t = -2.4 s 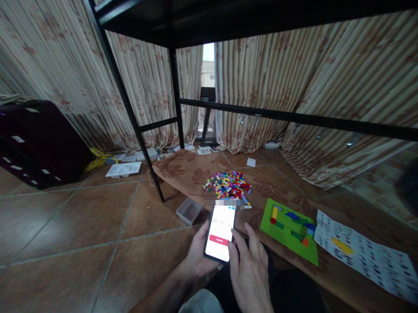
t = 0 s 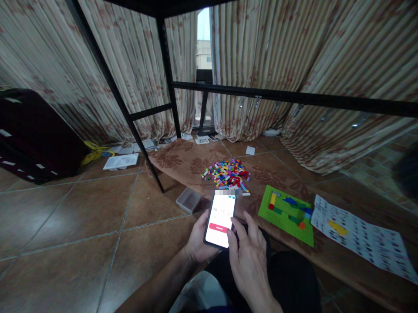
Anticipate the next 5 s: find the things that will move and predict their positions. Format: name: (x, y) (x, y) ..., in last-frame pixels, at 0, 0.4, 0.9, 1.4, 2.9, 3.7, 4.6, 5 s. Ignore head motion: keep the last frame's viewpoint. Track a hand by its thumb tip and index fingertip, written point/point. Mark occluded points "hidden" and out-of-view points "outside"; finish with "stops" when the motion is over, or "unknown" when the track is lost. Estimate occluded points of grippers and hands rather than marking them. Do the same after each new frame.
black smartphone with lit screen: (220, 221) (220, 221) (220, 220) (220, 220) (207, 203) (213, 210) (214, 212) (216, 213)
left hand: (212, 211)/(229, 212) (212, 211)/(229, 212) (211, 210)/(228, 212) (211, 210)/(228, 212) (194, 197)/(215, 196) (202, 203)/(222, 203) (202, 203)/(224, 206) (205, 205)/(225, 206)
right hand: (230, 233)/(232, 220) (230, 233)/(232, 220) (230, 233)/(232, 221) (230, 234)/(233, 220) (207, 213)/(216, 202) (214, 219)/(220, 211) (213, 227)/(226, 210) (217, 222)/(224, 211)

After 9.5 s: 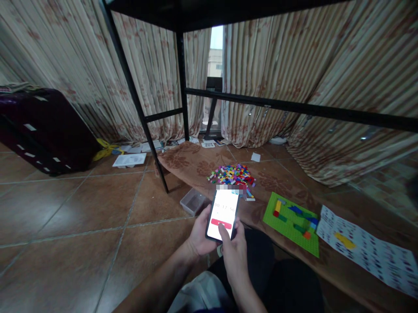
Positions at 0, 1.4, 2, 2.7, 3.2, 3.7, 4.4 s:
right hand: (222, 226)/(231, 215) (223, 244)/(229, 225) (225, 239)/(231, 221) (224, 234)/(229, 216) (215, 214)/(219, 196) (215, 215)/(219, 197) (222, 227)/(231, 213)

